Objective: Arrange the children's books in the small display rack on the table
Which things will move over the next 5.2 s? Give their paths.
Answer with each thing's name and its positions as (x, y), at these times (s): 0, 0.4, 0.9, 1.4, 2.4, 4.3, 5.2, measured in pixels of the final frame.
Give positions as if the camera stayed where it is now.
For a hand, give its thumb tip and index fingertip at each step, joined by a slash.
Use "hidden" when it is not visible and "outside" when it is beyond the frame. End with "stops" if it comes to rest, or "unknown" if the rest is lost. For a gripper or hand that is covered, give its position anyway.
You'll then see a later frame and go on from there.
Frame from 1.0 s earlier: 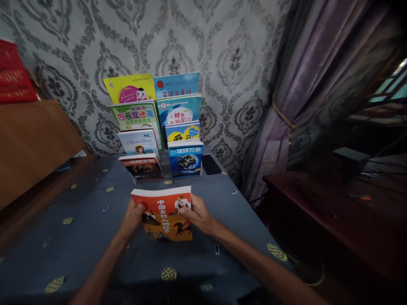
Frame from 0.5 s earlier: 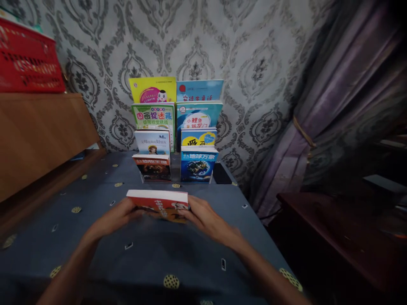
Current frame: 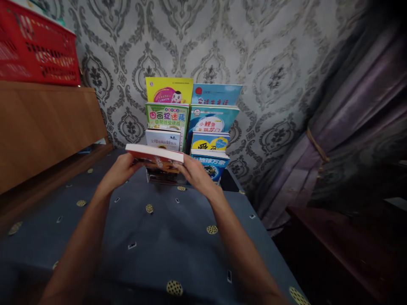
orange book with horse and historical figures on the cover: (157, 162) (165, 159) (163, 162) (165, 165) stops
left hand: (144, 162)/(146, 158) (149, 158)/(152, 153) (149, 164)/(153, 160) (154, 159)/(150, 158) (153, 160)/(150, 155) (150, 160)/(150, 148) (150, 160)/(148, 144)
right hand: (174, 164)/(169, 159) (179, 160)/(173, 154) (176, 164)/(173, 159) (178, 165)/(177, 162) (174, 165)/(174, 158) (171, 166)/(178, 152) (176, 164)/(180, 149)

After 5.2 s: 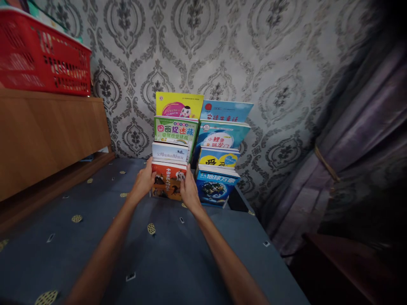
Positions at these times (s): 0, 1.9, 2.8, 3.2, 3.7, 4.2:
orange book with horse and historical figures on the cover: (168, 181) (168, 182) (175, 185) stops
right hand: (182, 179)/(186, 163) (182, 177)/(187, 165) (223, 213)/(214, 207) (222, 213)/(216, 205) (218, 214)/(214, 205) (218, 213)/(214, 206)

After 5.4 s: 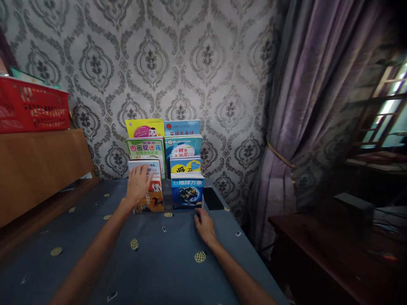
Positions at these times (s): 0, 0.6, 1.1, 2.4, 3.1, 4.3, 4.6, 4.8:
white and pale green Journey to the West book: hidden hidden hidden (149, 140) (150, 141) (129, 128) (139, 133) (143, 134)
left hand: (152, 173)/(149, 166) (158, 156)/(156, 148) (158, 155)/(156, 149) (151, 141)/(149, 142) (146, 142)/(144, 142) (125, 102)/(125, 103) (137, 111)/(138, 112) (140, 112)/(142, 112)
right hand: (197, 216)/(193, 210) (197, 216)/(193, 210) (197, 216)/(193, 210) (160, 152)/(159, 147) (159, 153)/(157, 152) (161, 140)/(155, 145) unknown

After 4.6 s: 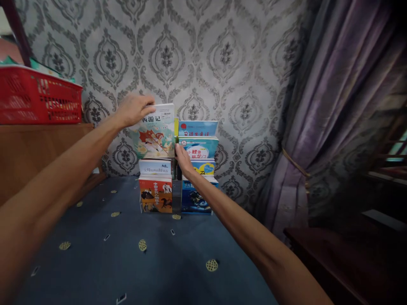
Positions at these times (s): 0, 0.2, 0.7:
left hand: (153, 108)/(154, 109) (157, 110)/(158, 110) (162, 111)/(161, 112)

